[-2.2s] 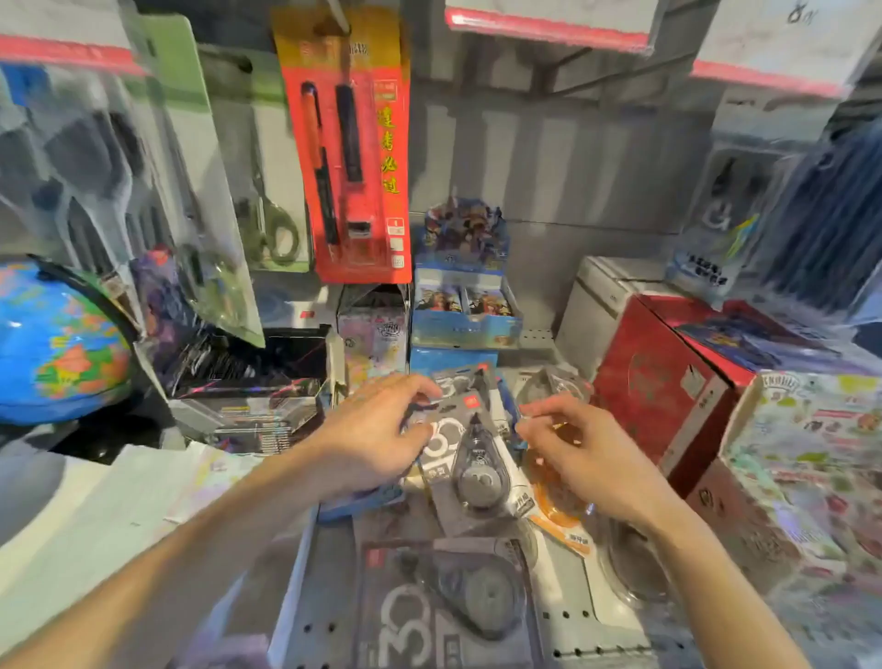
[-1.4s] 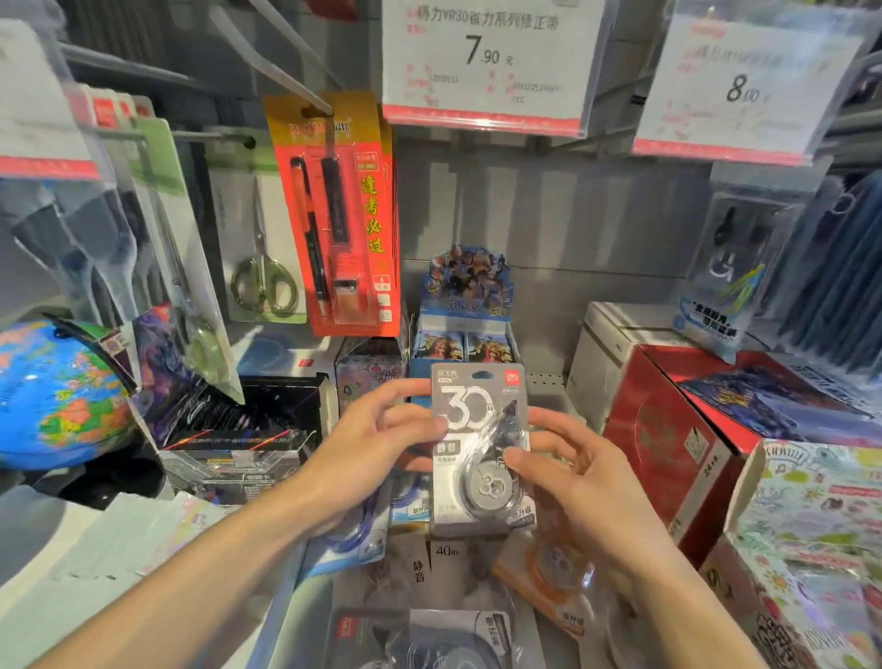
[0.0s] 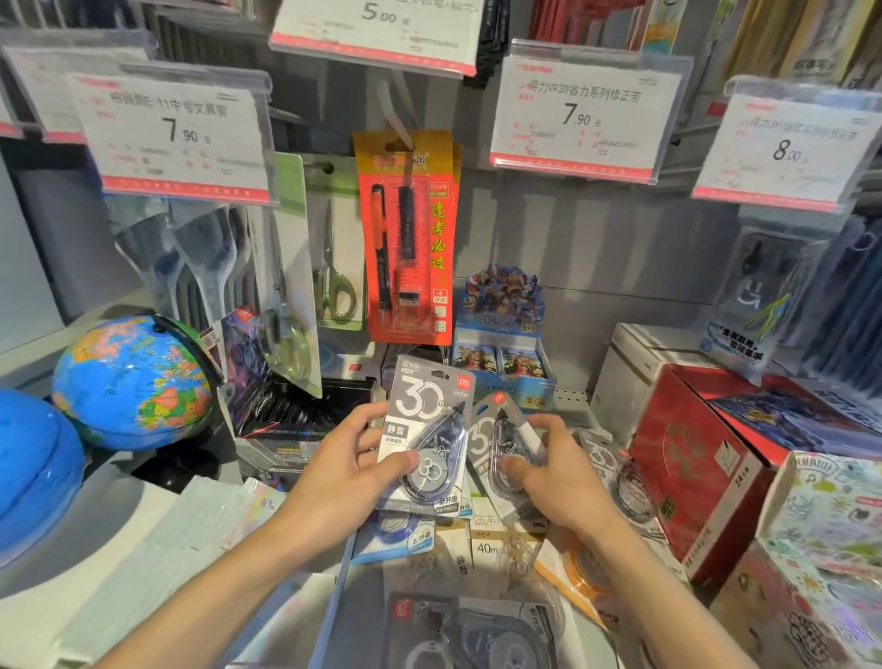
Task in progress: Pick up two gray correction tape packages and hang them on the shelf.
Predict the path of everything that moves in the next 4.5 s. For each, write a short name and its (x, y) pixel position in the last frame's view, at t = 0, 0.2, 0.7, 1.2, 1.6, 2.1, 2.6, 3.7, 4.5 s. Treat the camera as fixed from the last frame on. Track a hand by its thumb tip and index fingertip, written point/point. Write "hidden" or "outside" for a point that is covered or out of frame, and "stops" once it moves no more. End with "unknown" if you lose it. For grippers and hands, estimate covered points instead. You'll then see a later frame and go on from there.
gray correction tape package: (425, 436) (436, 432) (561, 375) outside outside outside outside outside outside
gray correction tape package: (499, 448) (521, 444) (674, 393) outside outside outside outside (778, 247) hidden
left hand: (408, 463)/(406, 414) (419, 461)/(412, 410) (547, 408)/(517, 338) (785, 389)/(773, 299) outside/(871, 133) outside (874, 237)/(876, 118) outside/(840, 229) outside
right hand: (503, 458)/(523, 424) (527, 436)/(541, 414) (678, 400)/(699, 367) outside outside outside outside (821, 314)/(805, 319) outside

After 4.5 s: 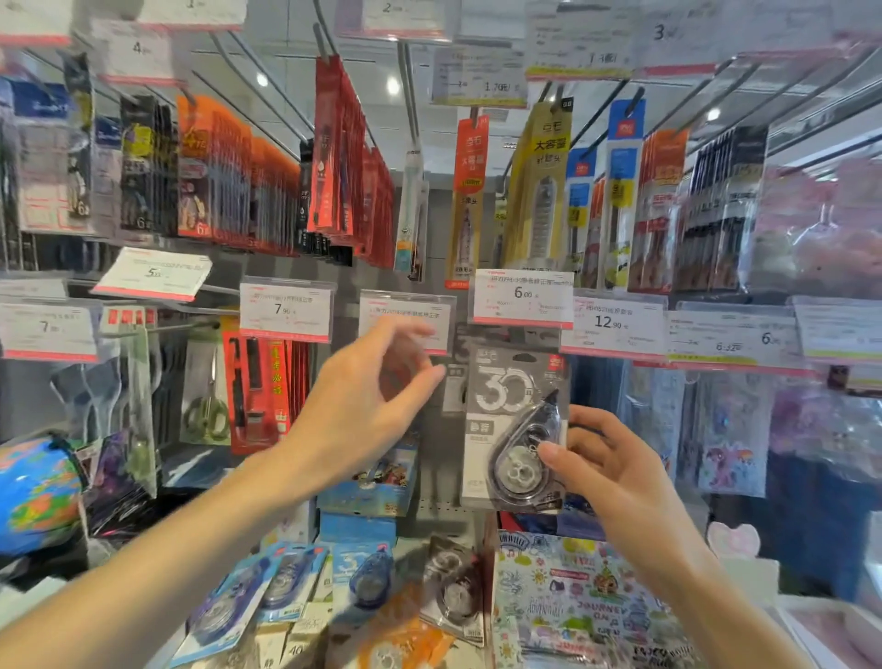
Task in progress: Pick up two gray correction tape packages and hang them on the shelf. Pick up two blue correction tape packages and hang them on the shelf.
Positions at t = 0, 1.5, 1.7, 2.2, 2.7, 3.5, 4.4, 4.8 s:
gray correction tape package: (513, 428) (507, 398) (499, 391) (486, 382) (476, 375) stops
left hand: (440, 371)/(439, 337) (451, 343)/(462, 318) (451, 411)/(456, 376) (456, 393)/(449, 352) (449, 385)/(433, 356) (335, 538)/(329, 518) outside/(235, 663) outside/(226, 642)
right hand: (549, 446)/(549, 411) (536, 403)/(560, 352) (528, 401)/(552, 350) (497, 386)/(517, 348) (510, 394)/(526, 370) (516, 551)/(503, 543) outside outside/(256, 666)

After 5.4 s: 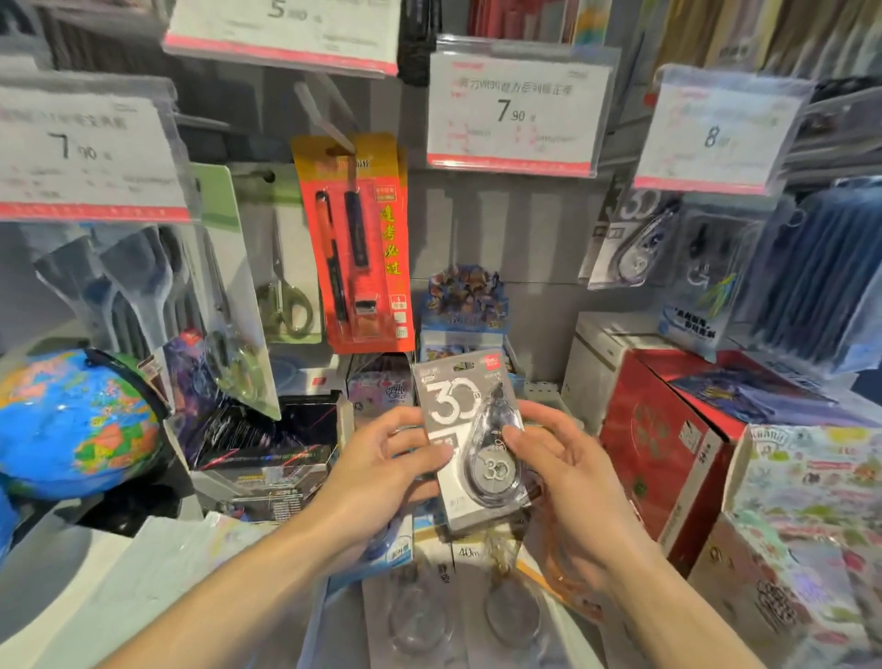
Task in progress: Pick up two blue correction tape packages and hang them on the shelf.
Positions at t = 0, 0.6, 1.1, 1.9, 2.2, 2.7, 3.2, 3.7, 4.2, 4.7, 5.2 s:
gray correction tape package: (473, 439) (469, 441) (467, 443) (447, 412) (490, 384) (845, 348) outside outside outside outside (859, 208)
gray correction tape package: (584, 461) (573, 453) (567, 442) (519, 432) (586, 411) (854, 361) outside outside outside (731, 251) (657, 243)
left hand: (447, 454)/(445, 428) (448, 444)/(451, 427) (442, 438)/(449, 432) (440, 410)/(448, 395) (469, 381)/(479, 363) (695, 333)/(713, 309) (822, 217)/outside (807, 146)/outside (770, 163)/(857, 114) (721, 194)/(803, 169) (700, 216)/(719, 193)
right hand: (505, 430)/(509, 404) (577, 466)/(583, 449) (566, 449)/(596, 415) (522, 434)/(542, 360) (601, 421)/(605, 372) outside outside outside outside (778, 236)/(779, 195) (700, 240)/(678, 248)

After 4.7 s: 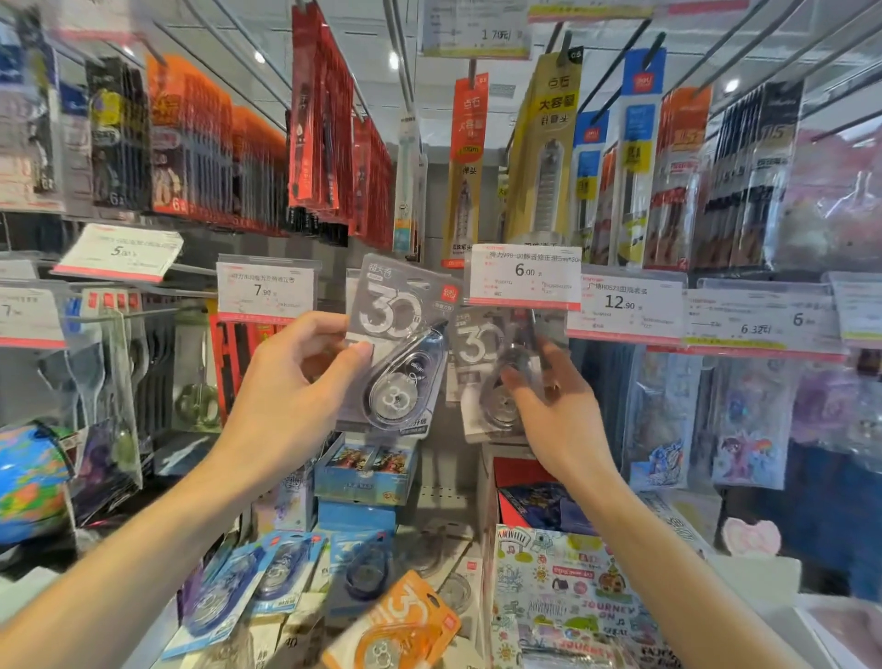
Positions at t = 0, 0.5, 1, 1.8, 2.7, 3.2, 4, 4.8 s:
gray correction tape package: (397, 345) (401, 358) (473, 415) (522, 402) (503, 384) (479, 369) stops
gray correction tape package: (499, 375) (481, 365) hidden hidden hidden hidden hidden hidden
left hand: (370, 342)/(377, 333) (374, 354)/(372, 342) (443, 410)/(440, 398) (472, 283)/(475, 259) (438, 376)/(441, 350) (467, 379)/(460, 328) (422, 429)/(425, 422) (196, 510)/(210, 500)
right hand: (510, 366)/(536, 335) (500, 365)/(505, 370) (515, 432)/(511, 410) (561, 424)/(561, 383) (531, 390)/(562, 336) (496, 372)/(514, 328) (582, 452)/(573, 451) (389, 528)/(382, 517)

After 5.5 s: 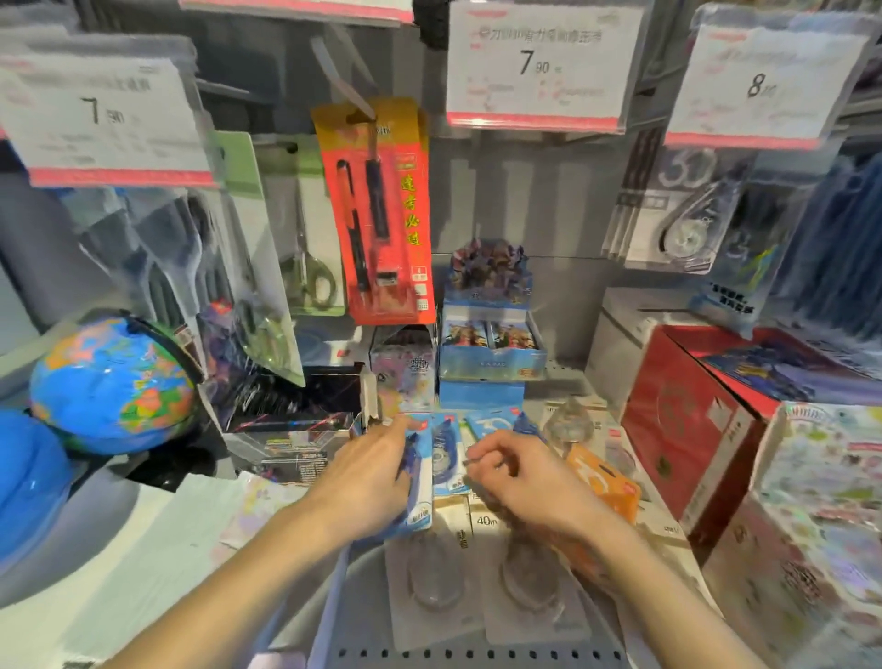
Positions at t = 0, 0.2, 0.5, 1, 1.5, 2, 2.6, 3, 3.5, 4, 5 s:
blue correction tape package: (407, 480) (419, 479) (425, 481) (465, 422) (432, 421) (423, 416) (437, 402) (465, 372) (664, 332) outside outside
blue correction tape package: (499, 430) (499, 430) (499, 430) (505, 439) (511, 447) (506, 444) (514, 397) (547, 391) (835, 368) outside outside
left hand: (403, 464)/(416, 418) (415, 468)/(429, 426) (430, 472)/(438, 431) (465, 443)/(437, 393) (431, 440)/(414, 400) (424, 428)/(402, 390) (436, 422)/(416, 380) (475, 404)/(450, 344) (645, 369)/(628, 281) outside/(861, 140) outside
right hand: (474, 466)/(472, 467) (454, 465)/(455, 451) (457, 474)/(461, 451) (507, 423)/(505, 393) (513, 424)/(542, 434) (505, 444)/(531, 412) (509, 408)/(532, 377) (531, 409)/(573, 352) (856, 373)/(847, 276) outside outside

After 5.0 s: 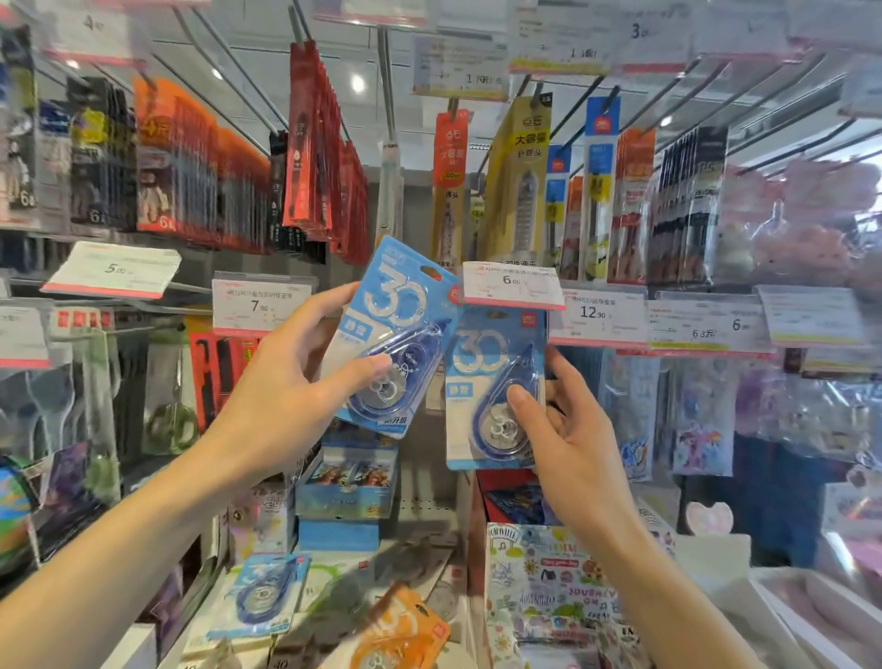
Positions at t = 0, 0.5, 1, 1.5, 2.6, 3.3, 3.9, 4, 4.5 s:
blue correction tape package: (391, 337) (372, 341) (370, 355) (444, 411) (497, 397) (486, 392) (471, 379) (467, 378) (461, 375)
blue correction tape package: (495, 389) (483, 386) (457, 375) hidden (446, 369) (446, 369) hidden hidden hidden
left hand: (388, 363)/(378, 286) (363, 373)/(342, 322) (367, 380)/(343, 341) (424, 430)/(412, 392) (467, 292)/(469, 280) (444, 325)/(454, 301) (444, 396)/(438, 352) stops
right hand: (516, 393)/(544, 344) (504, 385)/(520, 359) (476, 376)/(483, 377) (487, 430)/(479, 407) (530, 423)/(529, 381) (520, 405)/(532, 350) (495, 391)/(507, 350) (486, 391)/(501, 352) (478, 388)/(488, 357)

